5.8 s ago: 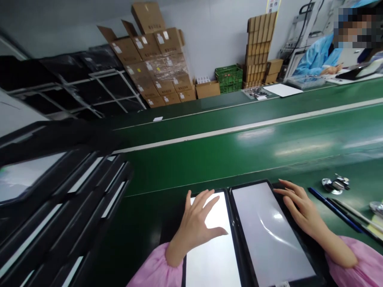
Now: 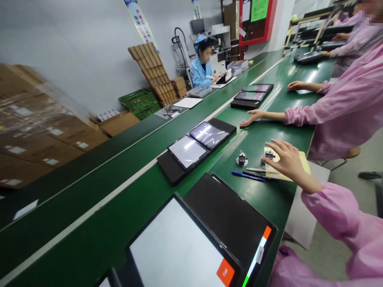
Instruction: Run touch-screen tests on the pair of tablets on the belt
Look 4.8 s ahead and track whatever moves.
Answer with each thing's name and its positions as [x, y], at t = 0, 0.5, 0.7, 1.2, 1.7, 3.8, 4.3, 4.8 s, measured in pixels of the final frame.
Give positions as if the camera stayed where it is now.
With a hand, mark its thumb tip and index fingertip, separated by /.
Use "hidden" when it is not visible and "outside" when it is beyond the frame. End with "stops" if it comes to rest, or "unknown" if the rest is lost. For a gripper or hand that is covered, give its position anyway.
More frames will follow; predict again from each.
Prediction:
clear protective film with label: [181, 251] [181, 251] [181, 251] [181, 251] [181, 251] [194, 268] outside outside
black-framed tablet: [181, 251] [181, 251] [181, 251] [180, 278] [188, 272] [189, 268] stops
right hand: [259, 156]/[258, 145] [239, 174]/[234, 164] [192, 196]/[185, 190] [145, 209]/[164, 208] [147, 213]/[168, 209] outside/[190, 285] unknown

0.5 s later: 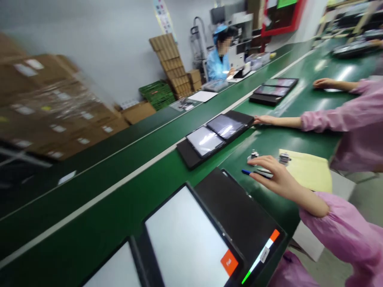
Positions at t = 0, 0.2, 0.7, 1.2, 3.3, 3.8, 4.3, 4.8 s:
clear protective film with label: [189, 242] [189, 242] [189, 242] [189, 242] [200, 252] [219, 283] outside outside
black-framed tablet: [189, 242] [189, 242] [187, 258] [195, 254] [196, 251] stops
right hand: [250, 172]/[245, 162] [202, 188]/[196, 181] [160, 193]/[175, 195] [162, 196]/[179, 196] [184, 275]/[196, 265] unknown

